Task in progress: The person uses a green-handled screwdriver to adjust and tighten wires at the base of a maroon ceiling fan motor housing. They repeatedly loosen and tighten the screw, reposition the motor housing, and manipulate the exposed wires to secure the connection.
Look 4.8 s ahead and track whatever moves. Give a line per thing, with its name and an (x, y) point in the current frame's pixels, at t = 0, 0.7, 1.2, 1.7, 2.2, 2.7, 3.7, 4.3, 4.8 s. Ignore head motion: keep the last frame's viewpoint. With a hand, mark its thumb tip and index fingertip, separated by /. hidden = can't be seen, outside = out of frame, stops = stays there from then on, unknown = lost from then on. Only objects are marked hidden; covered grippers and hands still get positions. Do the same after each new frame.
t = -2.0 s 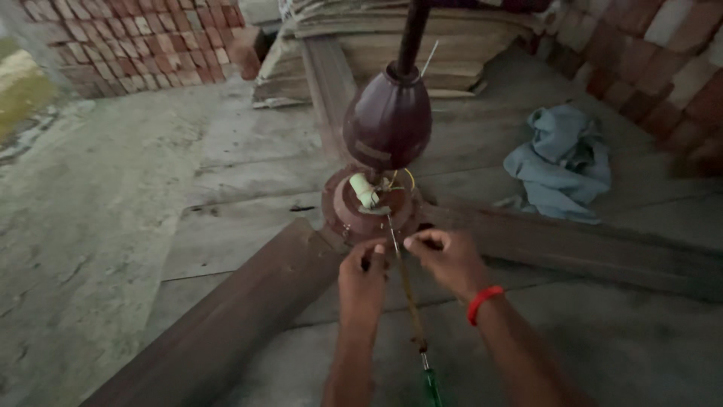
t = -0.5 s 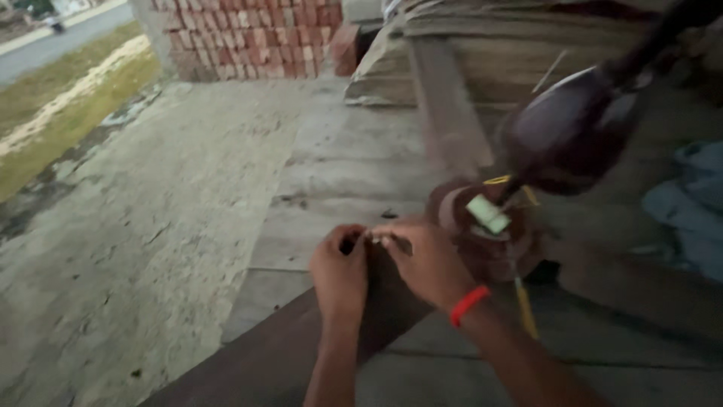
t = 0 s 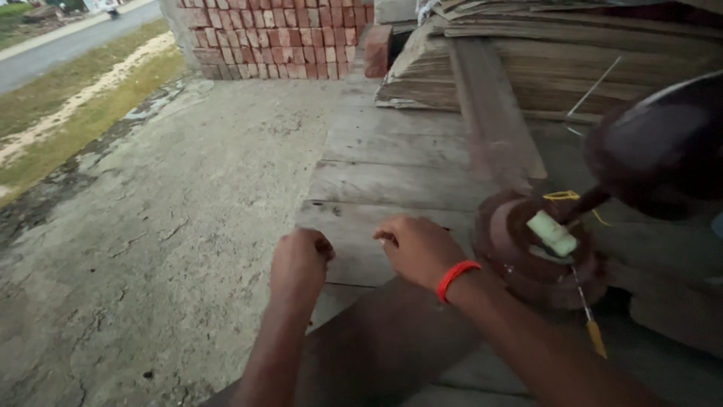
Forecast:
maroon fan downrod with two canopies: (667, 141) (667, 141) (667, 141) (662, 138) (705, 107) (690, 120) (638, 169) (626, 170) (621, 171)
left hand: (319, 254)/(328, 251) (315, 267)/(323, 261) (397, 252)/(401, 229) (608, 235)/(548, 157) (719, 144)/(657, 58) (714, 156)/(654, 107) (665, 205)/(603, 132) (657, 223)/(590, 139) (572, 153)/(566, 105)
right hand: (388, 241)/(380, 238) (381, 247)/(371, 242) (521, 243)/(521, 233) (650, 239)/(637, 232) (694, 75)/(695, 55) (702, 50)/(664, 87) (659, 94)/(618, 97) (620, 121)/(591, 137) (597, 150)/(580, 155)

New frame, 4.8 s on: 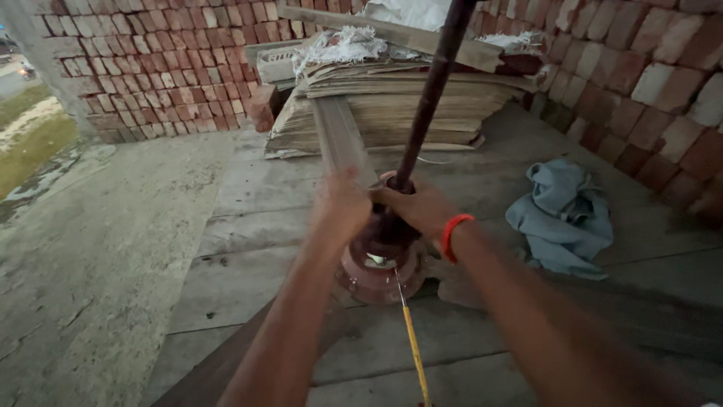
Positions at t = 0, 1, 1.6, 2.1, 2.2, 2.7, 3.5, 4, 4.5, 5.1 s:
maroon fan downrod with two canopies: (394, 203) (402, 186) (400, 185) (405, 177) (404, 173) (395, 201) (389, 180) (384, 169) (362, 169) (368, 169)
yellow wire: (435, 252) (435, 252) (435, 252) (435, 252) (435, 252) (435, 252) (435, 252) (435, 252) (435, 252) (386, 230)
left hand: (366, 194)/(358, 159) (440, 137)/(425, 146) (420, 140)/(411, 135) (420, 148)/(412, 134) (419, 151)/(409, 127) (416, 209)/(389, 185) (416, 203)/(385, 166) (414, 174)/(378, 135) (370, 145)/(355, 143) (356, 137)/(361, 147)
right hand: (371, 192)/(374, 194) (375, 211)/(378, 196) (379, 211)/(384, 206) (418, 134)/(401, 120) (399, 139)/(392, 122) (388, 117)/(396, 111) (377, 68)/(375, 57) (389, 55)/(388, 58) (414, 196)/(422, 181) (381, 194)/(378, 191)

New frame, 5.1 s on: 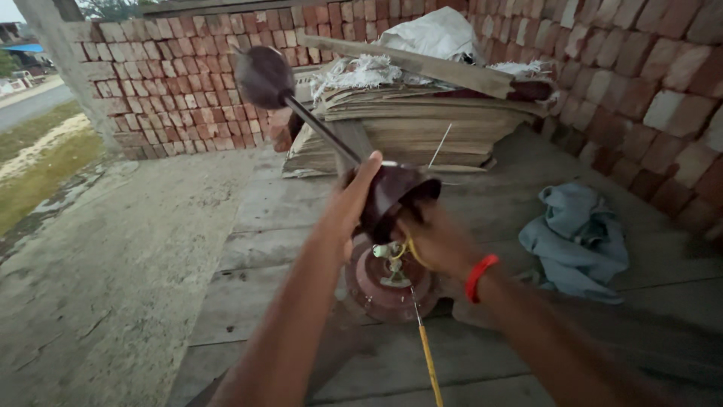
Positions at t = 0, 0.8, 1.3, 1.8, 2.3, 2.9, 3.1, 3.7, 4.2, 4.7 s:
maroon fan downrod with two canopies: (386, 190) (424, 177) (454, 190) (401, 206) (399, 201) (398, 223) (399, 226) (357, 229) (310, 215) (317, 231)
yellow wire: (409, 248) (431, 230) (457, 233) (424, 275) (435, 280) (428, 310) (441, 316) (438, 353) (337, 304) (318, 297)
left hand: (376, 160)/(380, 169) (404, 263)/(408, 252) (400, 287)/(400, 257) (424, 187)/(408, 203) (413, 192)/(408, 201) (404, 229)/(388, 216) (400, 232)/(388, 222) (348, 222)/(345, 216) (310, 256)/(322, 260) (319, 270)/(327, 262)
right hand: (398, 214)/(395, 211) (435, 197)/(433, 198) (462, 205)/(458, 216) (424, 235)/(424, 218) (413, 233)/(424, 228) (409, 242)/(406, 244) (409, 247)/(403, 263) (388, 280)/(387, 305) (326, 248)/(341, 261) (327, 260)/(342, 273)

